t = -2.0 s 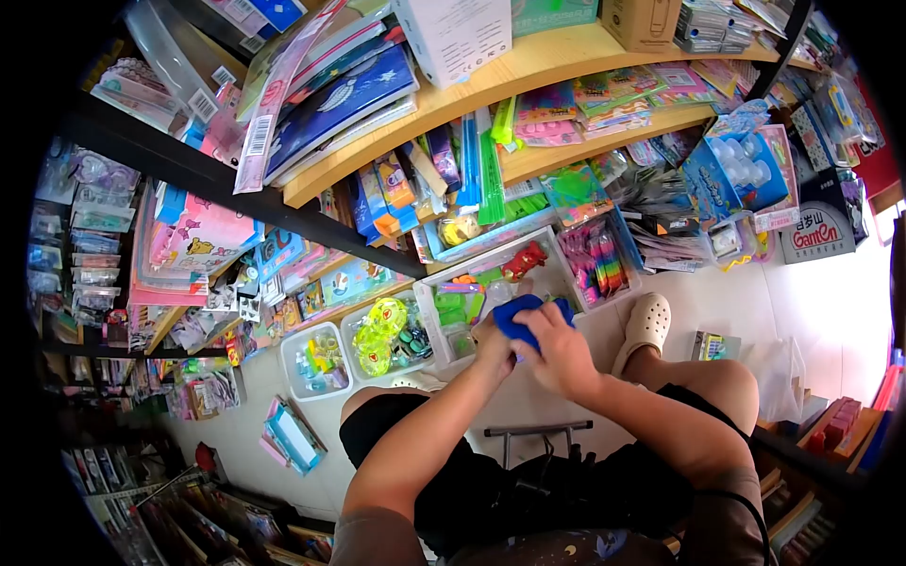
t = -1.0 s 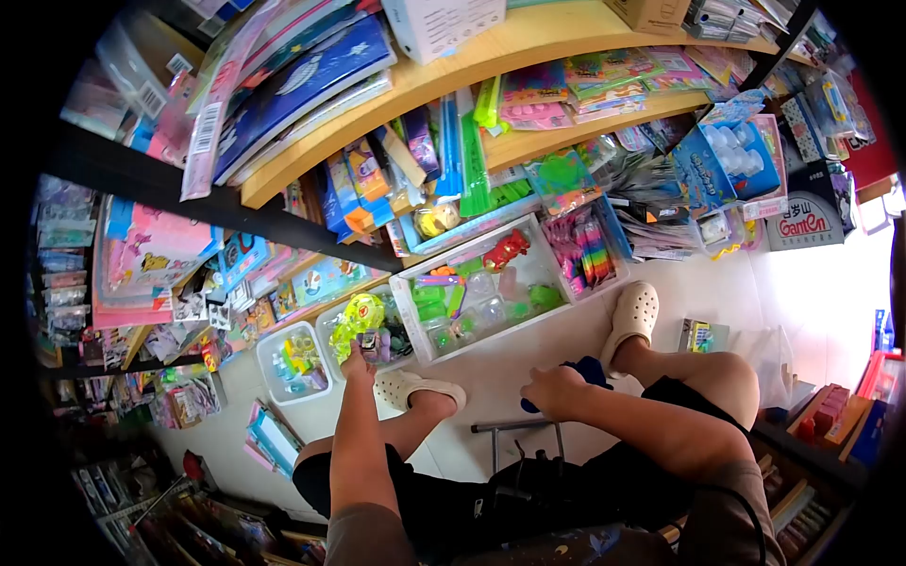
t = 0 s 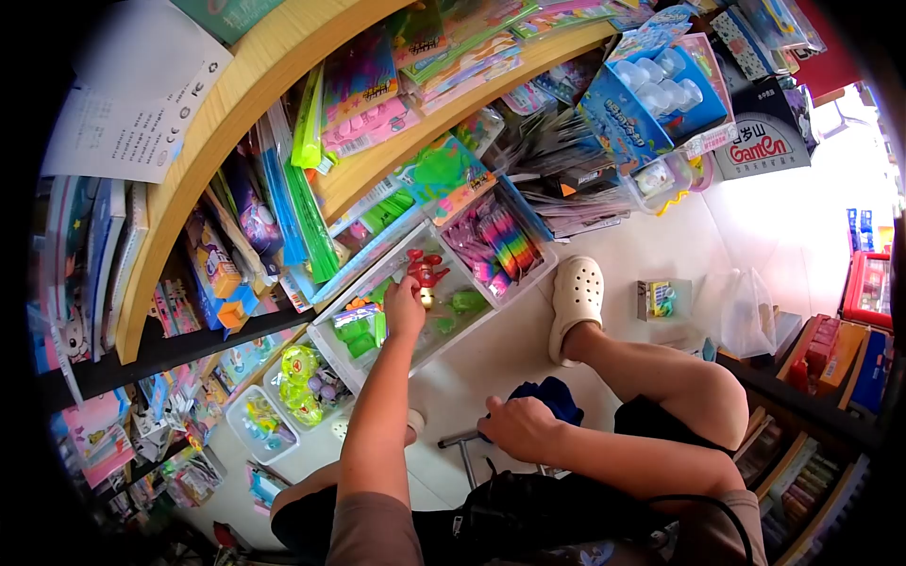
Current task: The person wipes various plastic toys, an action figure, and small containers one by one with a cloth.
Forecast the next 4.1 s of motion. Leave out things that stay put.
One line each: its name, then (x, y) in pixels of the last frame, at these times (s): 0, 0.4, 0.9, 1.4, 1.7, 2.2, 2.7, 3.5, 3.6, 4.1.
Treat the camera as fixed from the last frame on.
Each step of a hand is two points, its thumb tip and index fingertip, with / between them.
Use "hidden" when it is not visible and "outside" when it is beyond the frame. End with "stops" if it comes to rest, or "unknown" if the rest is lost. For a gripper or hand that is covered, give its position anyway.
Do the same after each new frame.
blue cleaning cloth: (549, 400) (499, 385) (448, 434) (399, 368) (359, 407) (423, 389) (401, 406) (336, 412) (345, 407) (396, 416)
red and gold Iron Man figure: (423, 277) (411, 353) (374, 442) (360, 402) (349, 389) (352, 396) (344, 386) (294, 372) (303, 376) (311, 366)
left hand: (420, 294)/(415, 285) (390, 359)/(389, 356) (368, 451)/(341, 403) (299, 388)/(346, 339) (302, 372)/(354, 345) (299, 376)/(345, 351) (302, 367)/(334, 342) (275, 382)/(301, 343) (278, 377)/(304, 339) (315, 397)/(257, 351)
right hand: (507, 436)/(498, 427) (497, 399)/(495, 374) (429, 399)/(424, 374) (399, 420)/(384, 371) (389, 451)/(361, 427) (408, 357)/(416, 321) (385, 364)/(392, 335) (363, 446)/(349, 418) (364, 437)/(355, 406) (385, 333)/(355, 340)

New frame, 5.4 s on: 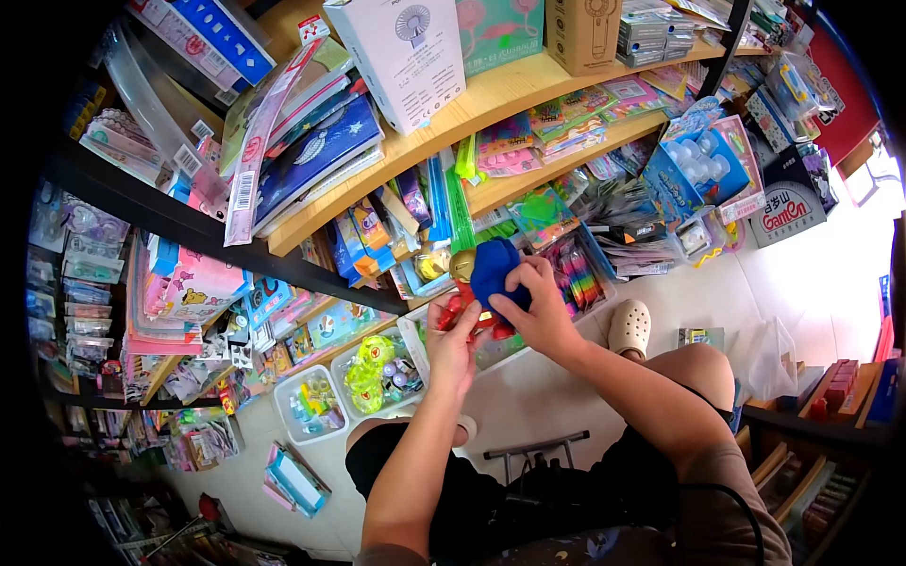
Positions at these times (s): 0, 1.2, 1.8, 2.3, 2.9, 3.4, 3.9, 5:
blue cleaning cloth: (497, 275) (532, 330) (534, 319) (539, 298) (551, 320) (546, 321) (539, 306) (545, 334)
red and gold Iron Man figure: (467, 299) (486, 299) (491, 300) (494, 300) (502, 307) stops
left hand: (474, 304)/(461, 296) (498, 320)/(469, 287) (502, 322)/(475, 289) (499, 320)/(477, 288) (504, 331)/(481, 289) (501, 324)/(479, 286) (498, 321)/(480, 287) (503, 330)/(481, 293)
right hand: (498, 301)/(515, 284) (509, 284)/(517, 267) (508, 284)/(520, 269) (508, 300)/(518, 243) (516, 320)/(515, 254) (512, 314)/(524, 245) (512, 312)/(519, 249) (524, 270)/(517, 283)

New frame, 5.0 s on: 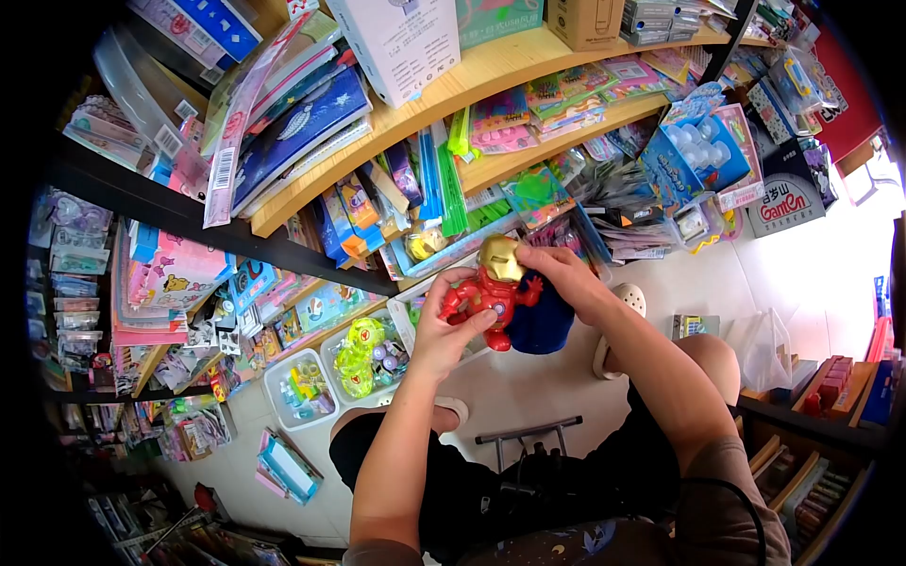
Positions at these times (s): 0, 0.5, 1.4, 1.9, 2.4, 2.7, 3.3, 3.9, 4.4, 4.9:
blue cleaning cloth: (541, 318) (547, 325) (550, 324) (549, 322) (544, 246) (476, 377) (485, 272) (511, 296) stops
red and gold Iron Man figure: (493, 291) (501, 299) (502, 299) (497, 295) (484, 283) (432, 266) (442, 276) (461, 269) (460, 270) (465, 277)
left hand: (497, 313)/(474, 274) (499, 319)/(478, 280) (500, 317)/(481, 279) (493, 311)/(476, 279) (478, 301)/(466, 269) (409, 280)/(428, 261) (456, 290)/(437, 270) (479, 299)/(443, 262) (481, 300)/(446, 265) (432, 288)/(446, 265)
right hand: (520, 250)/(511, 264) (523, 243)/(511, 267) (526, 241)/(514, 271) (509, 271)/(513, 284) (565, 203)/(545, 208) (476, 353)/(479, 315) (494, 302)/(485, 266) (505, 297)/(506, 264) (506, 292)/(510, 266) (499, 291)/(506, 261)

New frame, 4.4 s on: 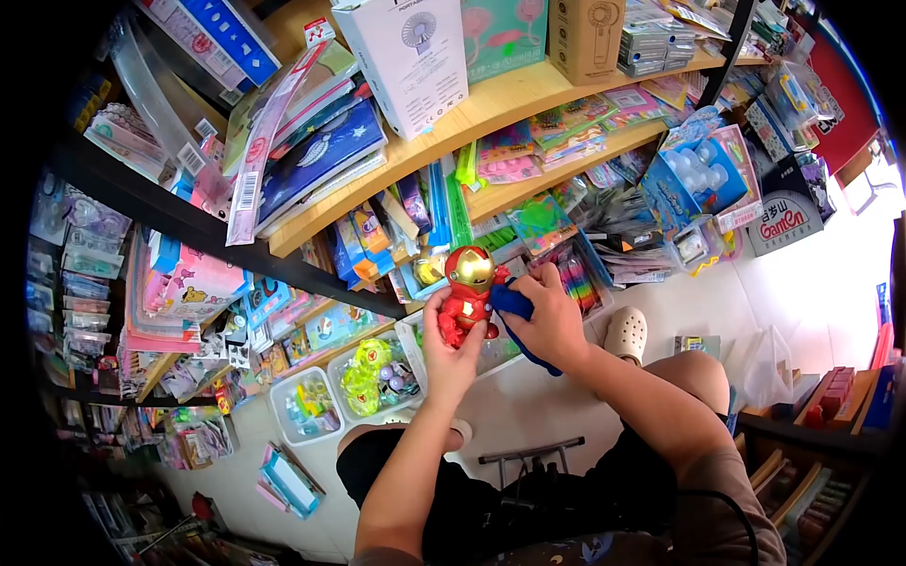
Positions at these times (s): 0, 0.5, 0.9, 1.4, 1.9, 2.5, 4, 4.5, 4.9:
blue cleaning cloth: (514, 311) (513, 313) (492, 325) (529, 309) (513, 312) (515, 307) (514, 305) (482, 344) (494, 330)
red and gold Iron Man figure: (467, 294) (472, 301) (465, 314) (464, 313) (488, 314) (479, 314) (451, 309) stops
left hand: (486, 322)/(454, 289) (440, 310)/(454, 289) (436, 304)/(470, 294) (437, 302)/(466, 289) (480, 313)/(472, 291) (476, 316)/(458, 289) (423, 296)/(460, 296) (432, 300)/(430, 292) (430, 299)/(431, 285)
right hand: (509, 315)/(514, 291) (503, 314)/(509, 286) (503, 348)/(484, 326) (529, 325)/(521, 309) (520, 327)/(511, 309) (521, 320)/(515, 304) (510, 321)/(513, 295) (482, 370)/(475, 348) (497, 349)/(489, 329)

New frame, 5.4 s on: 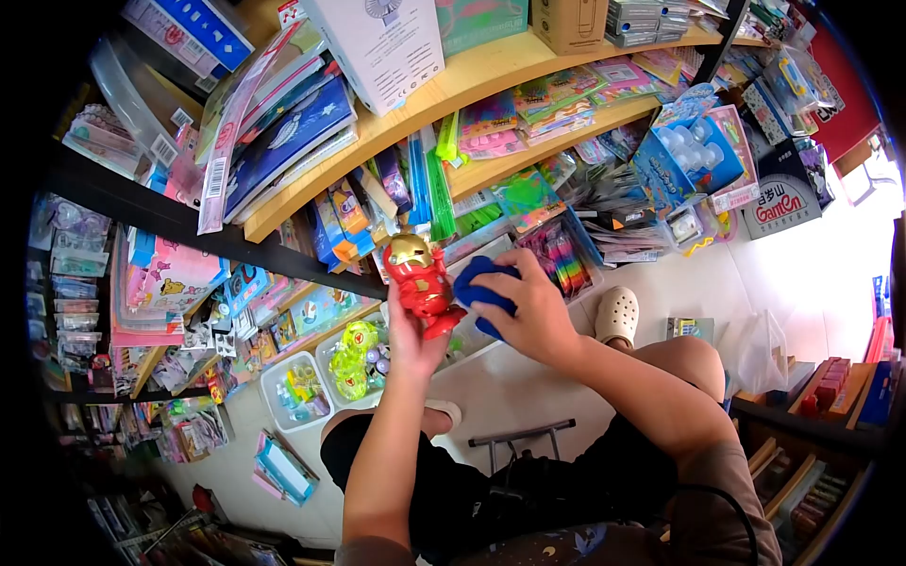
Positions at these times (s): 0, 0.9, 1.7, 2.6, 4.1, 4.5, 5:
blue cleaning cloth: (484, 289) (492, 294) (469, 331) (492, 299) (494, 275) (487, 276) (495, 269)
red and gold Iron Man figure: (422, 286) (437, 294) (433, 297) (438, 301) (457, 282) stops
left hand: (388, 277)/(430, 263) (411, 292)/(440, 270) (425, 294)/(425, 268) (406, 298)/(437, 279) (465, 316)/(436, 271) stops
right hand: (482, 316)/(476, 293) (495, 320)/(487, 304) (470, 361)/(460, 345) (496, 313)/(491, 294) (493, 289)/(489, 272) (491, 301)/(483, 289) (497, 293)/(486, 276)

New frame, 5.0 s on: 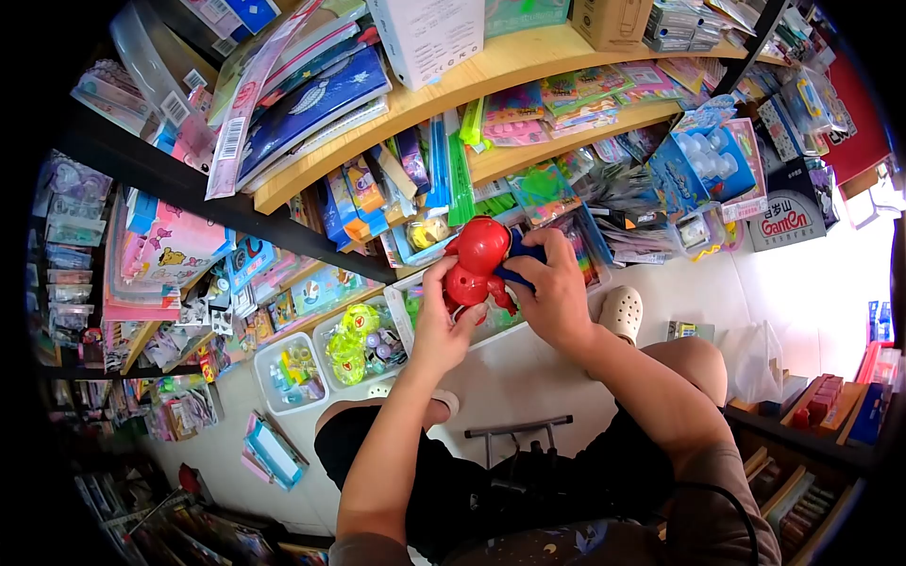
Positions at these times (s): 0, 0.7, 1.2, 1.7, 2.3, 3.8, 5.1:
blue cleaning cloth: (521, 258) (519, 259) (523, 255) (516, 255) (500, 271) (487, 321) (503, 298)
red and gold Iron Man figure: (476, 267) (477, 268) (479, 272) (469, 269) (471, 264) (453, 264) (441, 275)
left hand: (481, 309)/(456, 258) (483, 306)/(458, 261) (488, 312)/(456, 261) (483, 308)/(441, 258) (480, 306)/(440, 260) (470, 303)/(436, 274) (411, 293)/(447, 272)
right hand: (520, 283)/(512, 264) (517, 281)/(511, 270) (517, 279)/(509, 265) (517, 282)/(510, 268) (490, 293)/(492, 276) (484, 336)/(477, 315) (504, 312)/(503, 292)

